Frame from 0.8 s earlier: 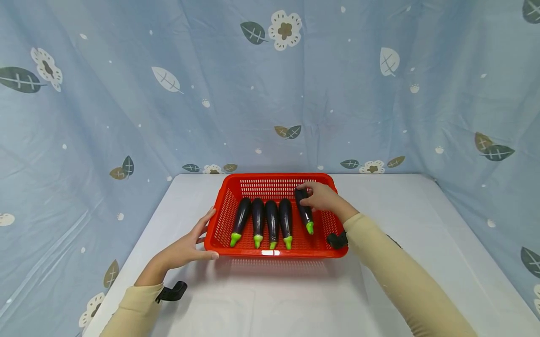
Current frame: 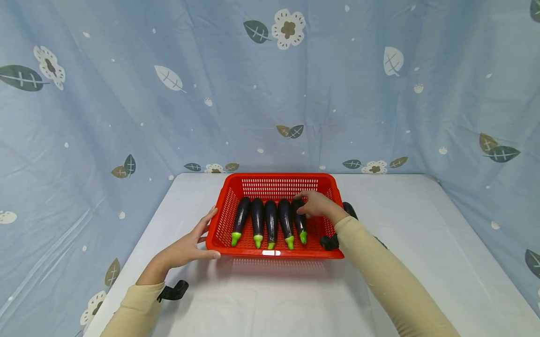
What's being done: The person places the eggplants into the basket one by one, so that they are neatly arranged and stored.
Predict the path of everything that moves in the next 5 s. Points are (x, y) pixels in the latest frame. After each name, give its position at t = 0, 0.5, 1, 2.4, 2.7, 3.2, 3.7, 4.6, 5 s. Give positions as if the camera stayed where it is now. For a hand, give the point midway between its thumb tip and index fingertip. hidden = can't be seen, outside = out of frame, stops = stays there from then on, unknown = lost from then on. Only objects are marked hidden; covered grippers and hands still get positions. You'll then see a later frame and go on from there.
dark purple eggplant with green stem: (351, 213) (351, 213) (351, 213) (351, 213) (351, 213) (359, 228) (370, 227) stops
right hand: (294, 207) (296, 209) (299, 202) (346, 195) (353, 204) (349, 212) (362, 211) (366, 211) (363, 208)

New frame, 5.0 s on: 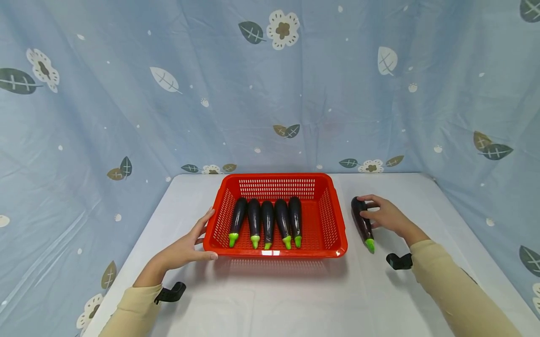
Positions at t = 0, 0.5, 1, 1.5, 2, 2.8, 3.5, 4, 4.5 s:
dark purple eggplant with green stem: (363, 223) (358, 212) (352, 202) (335, 195) (314, 199) (309, 216) (308, 220) stops
right hand: (359, 207) (355, 197) (349, 186) (331, 179) (309, 182) (302, 200) stops

